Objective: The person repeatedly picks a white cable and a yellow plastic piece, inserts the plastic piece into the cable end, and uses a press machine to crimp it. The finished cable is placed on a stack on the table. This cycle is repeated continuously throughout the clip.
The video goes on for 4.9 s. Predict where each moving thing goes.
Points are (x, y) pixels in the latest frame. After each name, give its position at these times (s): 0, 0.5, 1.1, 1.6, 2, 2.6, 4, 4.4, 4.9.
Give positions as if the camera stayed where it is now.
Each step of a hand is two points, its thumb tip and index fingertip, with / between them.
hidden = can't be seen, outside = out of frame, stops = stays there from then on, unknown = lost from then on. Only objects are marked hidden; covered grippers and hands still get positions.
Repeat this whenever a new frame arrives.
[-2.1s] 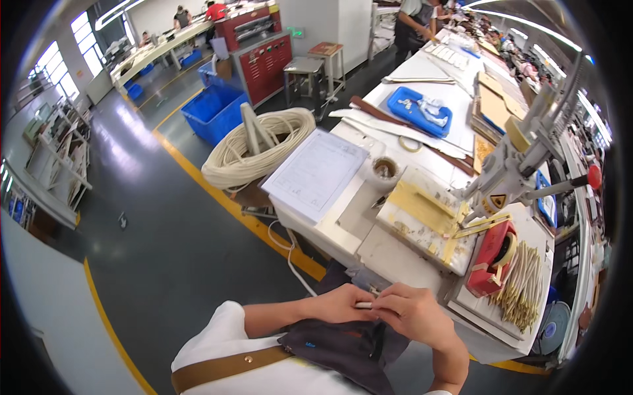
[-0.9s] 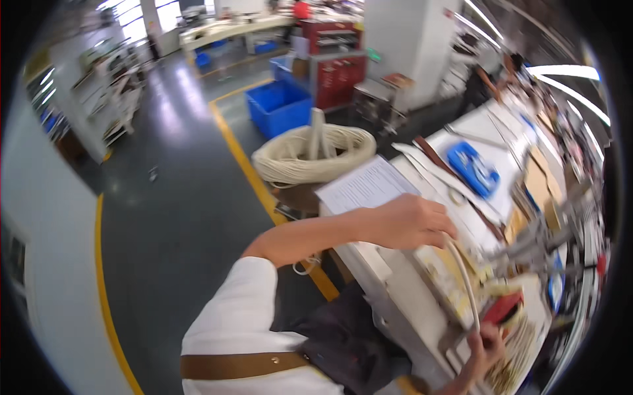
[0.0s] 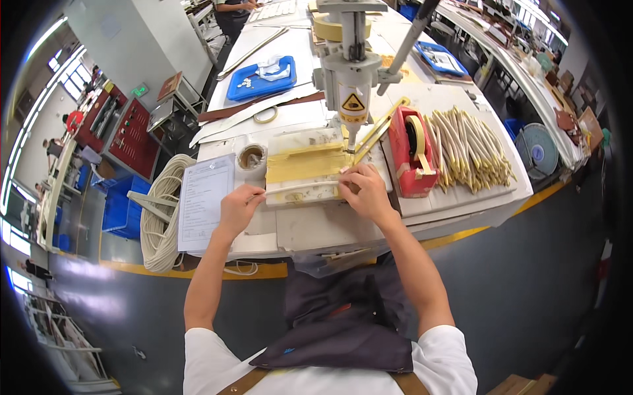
long white cord: (302, 186) (302, 182) (305, 182) (336, 199) (370, 206) (396, 202) (429, 253) (419, 242) (420, 257)
strip of yellow tape: hidden hidden hidden (418, 155) (429, 168) (427, 206) (372, 271) (383, 276) (384, 278)
left hand: (264, 197)/(262, 192) (262, 196)/(261, 191) (261, 194)/(260, 192) (313, 249)/(318, 250) (333, 259)/(335, 259) (356, 251)/(357, 247) (376, 277)/(369, 265) (376, 281)/(376, 285) (378, 283)/(377, 280)
right hand: (342, 185)/(344, 180) (344, 182)/(345, 176) (351, 185)/(353, 177) (422, 162)/(422, 170) (438, 174)/(427, 177) (426, 213)/(423, 218) (381, 267)/(384, 262) (383, 265)/(380, 263) (382, 261)/(383, 229)

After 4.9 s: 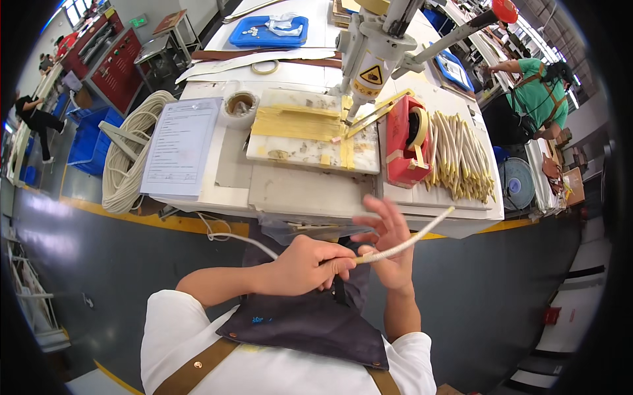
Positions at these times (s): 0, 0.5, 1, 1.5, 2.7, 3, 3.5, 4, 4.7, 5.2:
long white cord: (401, 247) (398, 253) (389, 220) (372, 198) (336, 137) (343, 138) (344, 137) (346, 138) (345, 137) (357, 131)
strip of yellow tape: (360, 260) (351, 247) (353, 243) (337, 234) (347, 133) (349, 136) stops
left hand: (354, 264)/(352, 261) (338, 255)/(344, 239) (340, 246)/(341, 251) (329, 237)/(331, 241) (314, 148)/(316, 144) (320, 149)/(322, 147) (323, 149)/(329, 145) stops
right hand: (361, 242)/(369, 209) (351, 251)/(356, 242) (348, 239)/(346, 226) (357, 223)/(341, 231) (365, 121)/(371, 117) (366, 121)/(373, 112) (365, 122)/(371, 113) (367, 123)/(371, 118) (365, 124)/(369, 116) (390, 122)/(394, 110)

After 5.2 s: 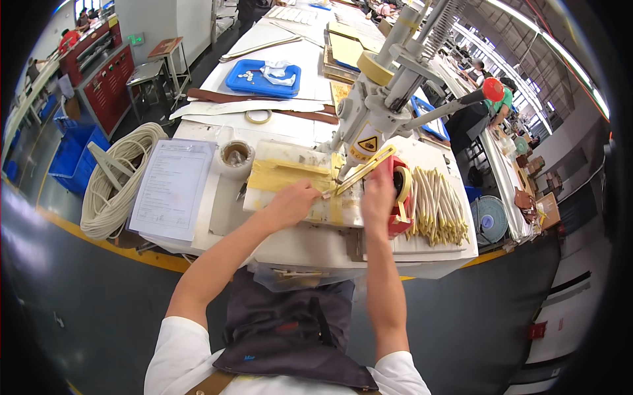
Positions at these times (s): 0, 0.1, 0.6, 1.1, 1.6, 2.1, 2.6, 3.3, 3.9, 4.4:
long white cord: (341, 186) (336, 188) (325, 192) (314, 188) (294, 201) (278, 216) (255, 227) (262, 245) (294, 282) (272, 192)
short white cord piece with yellow tips: hidden hidden (359, 170) (359, 170) (359, 170) (358, 165) (403, 216) (444, 211) hidden hidden
press lever with red knob: (452, 107) (452, 107) (441, 148) (444, 112) (444, 103) stops
left hand: (312, 199)/(317, 197) (311, 198)/(316, 196) (311, 200)/(316, 196) (305, 193)/(308, 189) (285, 208)/(286, 205) (267, 225)/(268, 222) (245, 240)/(250, 231) (253, 258)/(255, 248) (273, 290)/(273, 282) (227, 194)/(226, 190)
right hand: (372, 178)/(375, 165) (431, 153)/(447, 138) (495, 160)/(474, 176) (493, 75)/(469, 73) (354, 202)/(356, 181) (335, 190)/(334, 186) (410, 243)/(420, 242) (445, 222)/(446, 216) (318, 283)/(316, 277) (313, 204)/(317, 201)

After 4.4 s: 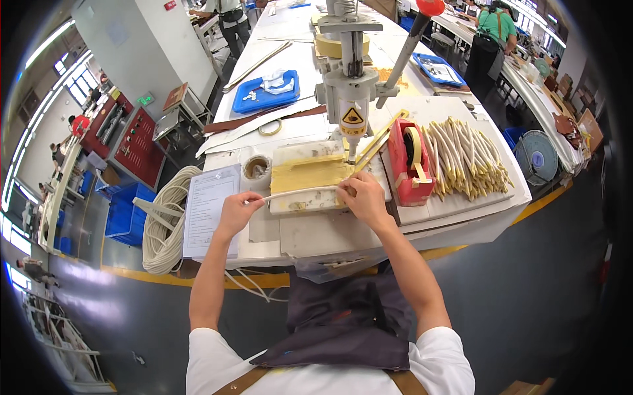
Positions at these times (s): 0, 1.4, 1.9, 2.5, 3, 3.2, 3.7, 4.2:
long white cord: (301, 191) (349, 213) (365, 210) (400, 222) (401, 233) (404, 230) (411, 260) (419, 246)
strip of yellow tape: hidden (419, 168) (426, 184) (363, 269) (361, 260) (363, 264) (372, 276) (382, 286)
left hand: (261, 203)/(261, 200) (309, 257)/(315, 264) (323, 253)/(331, 260) (353, 257)/(361, 257) (355, 266)/(361, 260) (355, 266)/(361, 265) (368, 282)/(364, 278) (379, 284)/(382, 306)
right hand: (341, 191)/(345, 187) (424, 175)/(423, 182) (433, 195)/(426, 194) (373, 268)/(379, 269) (364, 263)/(374, 262) (366, 270)/(374, 263) (378, 271)/(380, 264) (381, 275)/(381, 249)

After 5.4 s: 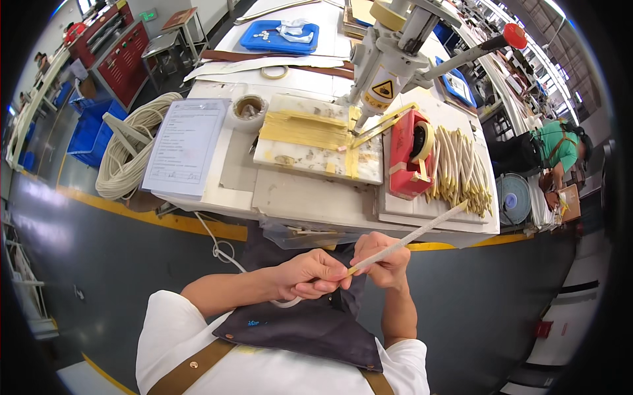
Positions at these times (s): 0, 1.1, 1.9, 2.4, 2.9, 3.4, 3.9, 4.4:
long white cord: (404, 242) (388, 223) (350, 147) (344, 147) stops
press lever with red knob: (470, 55) (470, 55) (470, 55) (470, 55) (470, 55) (470, 55) (470, 55) (444, 116)
strip of yellow tape: (352, 270) (342, 246) (332, 155) (342, 148) (353, 143) (352, 143) (344, 143) (350, 144)
left hand: (344, 269)/(343, 287) (334, 249)/(339, 260) (314, 165)/(313, 161) (318, 162)/(320, 156) (320, 160)/(326, 153) (327, 156)/(332, 152) (322, 152)/(325, 150) (327, 154)/(331, 150)
right hand: (353, 269)/(356, 264) (376, 240)/(364, 234) (371, 139)/(389, 125) (367, 132)/(375, 125) (368, 135)/(374, 126) (368, 135)/(372, 129) (551, 63)/(523, 33) (487, 180)/(465, 183)

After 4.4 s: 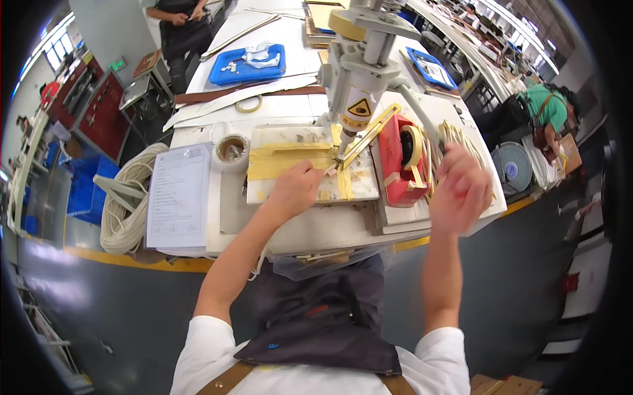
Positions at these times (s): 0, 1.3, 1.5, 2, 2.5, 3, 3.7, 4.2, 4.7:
long white cord: (332, 168) (311, 159) (314, 158) (306, 158) (305, 157) (320, 249) (284, 181) stops
short white cord piece with yellow tips: (367, 137) (364, 130) (368, 133) (478, 179) (444, 158) hidden hidden hidden hidden
press lever with red knob: (427, 123) (442, 49) stops
left hand: (317, 180)/(321, 174) (310, 168)/(303, 163) (312, 168)/(306, 163) (303, 168)/(299, 166) (303, 168)/(299, 164) (307, 260)/(310, 255) (245, 190)/(243, 185) (245, 192)/(243, 185) (239, 192)/(239, 187)
right hand: (483, 185)/(461, 191) (345, 163)/(343, 156) (351, 162)/(349, 155) (479, 181)/(488, 186) (449, 165)/(452, 162) (332, 249)/(331, 243) (328, 186)/(331, 181) stops

